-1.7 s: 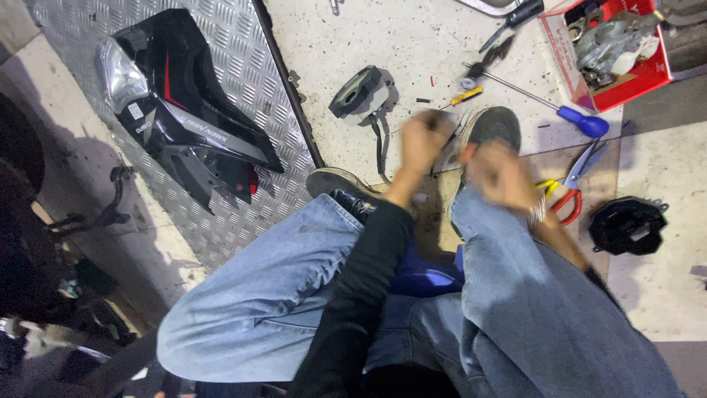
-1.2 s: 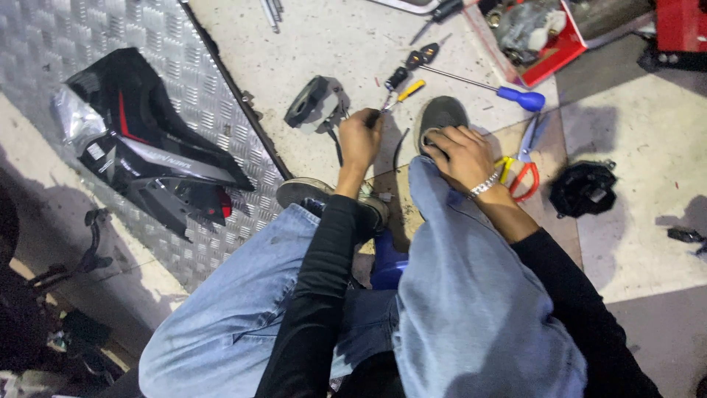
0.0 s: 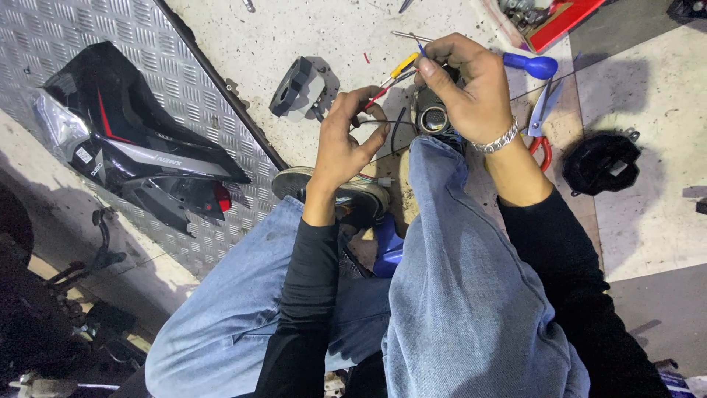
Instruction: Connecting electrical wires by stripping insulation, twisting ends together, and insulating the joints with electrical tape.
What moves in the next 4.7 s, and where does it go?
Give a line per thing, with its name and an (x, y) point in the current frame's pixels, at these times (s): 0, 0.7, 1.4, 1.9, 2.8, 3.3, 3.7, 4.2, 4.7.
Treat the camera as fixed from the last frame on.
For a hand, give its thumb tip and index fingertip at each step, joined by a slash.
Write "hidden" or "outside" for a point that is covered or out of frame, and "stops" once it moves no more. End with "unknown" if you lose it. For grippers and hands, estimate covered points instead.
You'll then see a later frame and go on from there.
ignition switch with keys and wires: (444, 71) (464, 73) (470, 91) (455, 109) (434, 123) (437, 125) (437, 124) (439, 140) (435, 113)
left hand: (383, 128)/(379, 94) (373, 122)/(379, 115) (371, 123)/(369, 96) (389, 120)/(394, 106) (395, 118)/(389, 103) (393, 121)/(390, 112) (392, 121)/(391, 117) (399, 136)/(407, 123) (384, 113)/(376, 114)
right hand: (419, 63)/(422, 62) (444, 52)/(445, 52) (440, 77)/(440, 77) (421, 99)/(419, 92) (400, 115)/(397, 114) (401, 112)/(398, 105) (406, 109)/(401, 108) (411, 115)/(411, 123) (397, 115)/(389, 110)

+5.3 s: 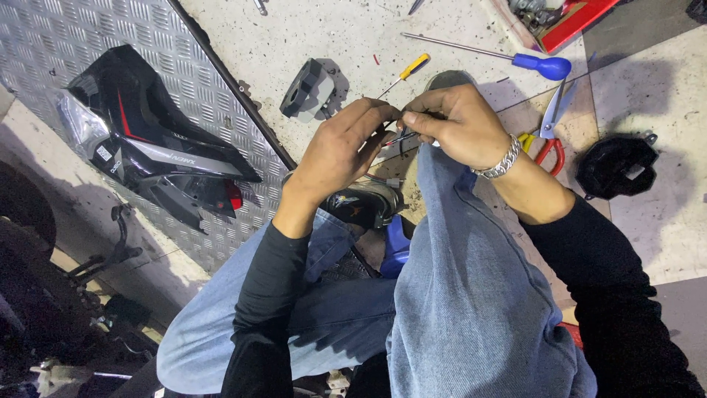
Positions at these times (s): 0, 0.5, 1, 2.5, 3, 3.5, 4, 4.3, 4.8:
ignition switch with keys and wires: (433, 127) (433, 123) (432, 121) (433, 127) (434, 110) (446, 101) (441, 101) (444, 92) (447, 96)
left hand: (392, 133)/(397, 116) (391, 135)/(391, 124) (397, 122)/(394, 124) (382, 146)/(376, 143) (365, 147)/(360, 138) (364, 144)/(352, 158) (366, 149)/(363, 154) (380, 151)/(364, 134) (374, 134)/(363, 143)
right hand: (404, 117)/(401, 121) (405, 122)/(400, 123) (396, 129)/(398, 119) (393, 143)/(391, 136) (380, 142)/(377, 140) (383, 143)/(379, 135) (381, 142)/(381, 136) (384, 134)/(388, 128) (389, 129)/(386, 125)

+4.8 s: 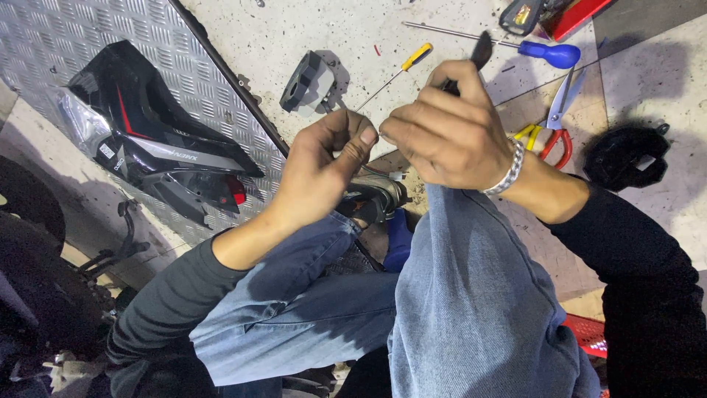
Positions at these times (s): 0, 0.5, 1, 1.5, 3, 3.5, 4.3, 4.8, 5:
ignition switch with keys and wires: (449, 93) (458, 69) (453, 111) (458, 129) (451, 92) (447, 45) (441, 47) stops
left hand: (373, 132)/(363, 142) (387, 121)/(373, 134) (389, 128)/(369, 152) (389, 142)/(374, 165) (400, 109)/(401, 103) (424, 83)/(421, 78) (436, 131)/(436, 104) (424, 134)/(425, 128) (427, 143)/(424, 125)
right hand: (388, 128)/(385, 124) (396, 117)/(398, 110) (400, 136)/(401, 125) (411, 149)/(401, 137) (420, 109)/(411, 76) (460, 129)/(447, 115) (442, 129)/(450, 116) (443, 139)/(444, 128) (446, 133)/(447, 124)

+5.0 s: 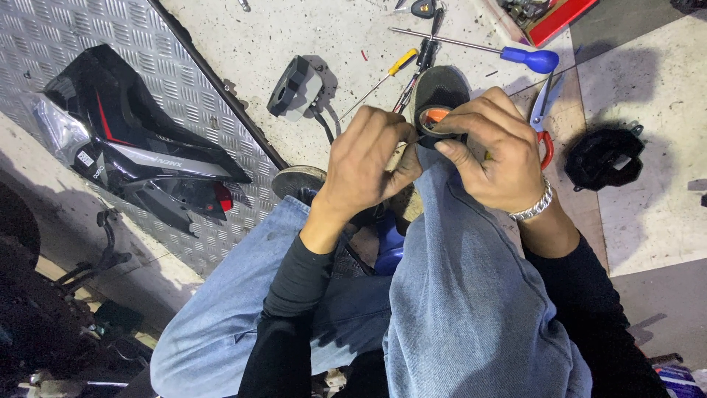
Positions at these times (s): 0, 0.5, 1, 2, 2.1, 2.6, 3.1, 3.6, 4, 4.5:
ignition switch with keys and wires: (426, 53) (426, 53) (426, 53) (426, 53) (426, 53) (426, 53) (426, 53) (426, 53) (425, 53) (396, 59)
black electrical tape roll with orange core: (439, 124) (440, 118) (443, 128) (450, 138) (450, 138) (440, 142) (434, 119) (459, 101) (460, 99) (418, 84)
left hand: (414, 146)/(410, 127) (428, 143)/(425, 117) (422, 150)/(428, 141) (420, 165)/(424, 155) (419, 161)/(425, 154) (405, 168)/(411, 163) (417, 143)/(410, 121) (406, 102)/(397, 84) (401, 99)/(394, 93) (394, 104)/(387, 98)
right hand: (433, 135)/(433, 126) (444, 128)/(443, 117) (453, 138)/(448, 128) (453, 168)/(454, 149) (449, 166)/(453, 149) (437, 167)/(443, 154) (437, 142)/(435, 126) (450, 113)/(455, 101) (460, 111)/(461, 106) (418, 97)/(415, 91)

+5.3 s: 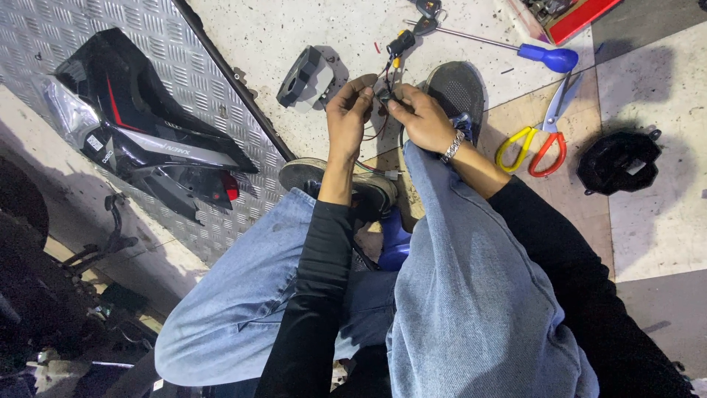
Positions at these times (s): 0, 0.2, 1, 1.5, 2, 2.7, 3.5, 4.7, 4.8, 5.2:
ignition switch with keys and wires: (401, 44) (401, 41) (398, 42) (410, 84) (421, 79) (425, 85) (422, 78) (426, 89) (426, 86) (432, 77)
black electrical tape roll with orange core: (387, 99) (386, 99) (380, 86) (368, 96) (374, 100) (380, 104) (381, 92) (389, 114) (386, 107) (386, 62)
left hand: (371, 90)/(374, 78) (376, 91)/(377, 82) (383, 85)/(379, 85) (376, 93)/(360, 86) (378, 98)/(371, 89) (372, 95)/(373, 84) (377, 100)/(364, 100) (384, 106)/(367, 108) (381, 101)/(371, 95) (380, 93)/(376, 94)
right hand: (391, 100)/(391, 99) (396, 93)/(393, 98) (383, 92)/(386, 86) (383, 93)/(380, 85) (390, 85)/(389, 91) (402, 105)/(392, 102) (390, 107)/(381, 73) (398, 106)/(395, 79) (399, 93)/(396, 65) (384, 71)/(401, 22)

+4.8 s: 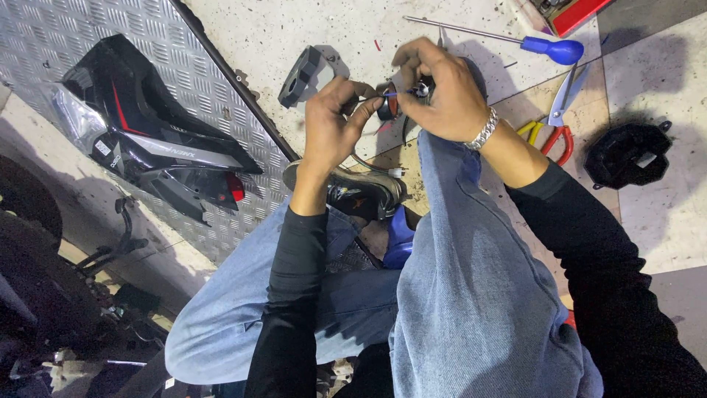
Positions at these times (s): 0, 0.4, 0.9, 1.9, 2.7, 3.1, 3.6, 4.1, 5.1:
ignition switch with keys and wires: (424, 86) (429, 78) (429, 92) (425, 87) (417, 73) (402, 60) (410, 89) (413, 84) (422, 94)
black electrical tape roll with orange core: (387, 107) (385, 61) (394, 116) (388, 111) (381, 68) (392, 94) (375, 92) (382, 66) (383, 87)
left hand: (381, 101)/(372, 96) (380, 94)/(376, 94) (379, 101)/(379, 102) (369, 95)/(355, 96) (375, 92)/(368, 86) (366, 88)/(352, 108) (382, 109)/(366, 103) (381, 104)/(374, 108) (392, 107)/(385, 91)
right hand: (399, 93)/(395, 65) (384, 71)/(400, 21) (386, 109)/(384, 79) (378, 154)/(374, 78) (377, 70)/(371, 35) (400, 89)/(393, 59) (390, 115)/(393, 82) (380, 91)/(377, 75) (395, 101)/(398, 85)

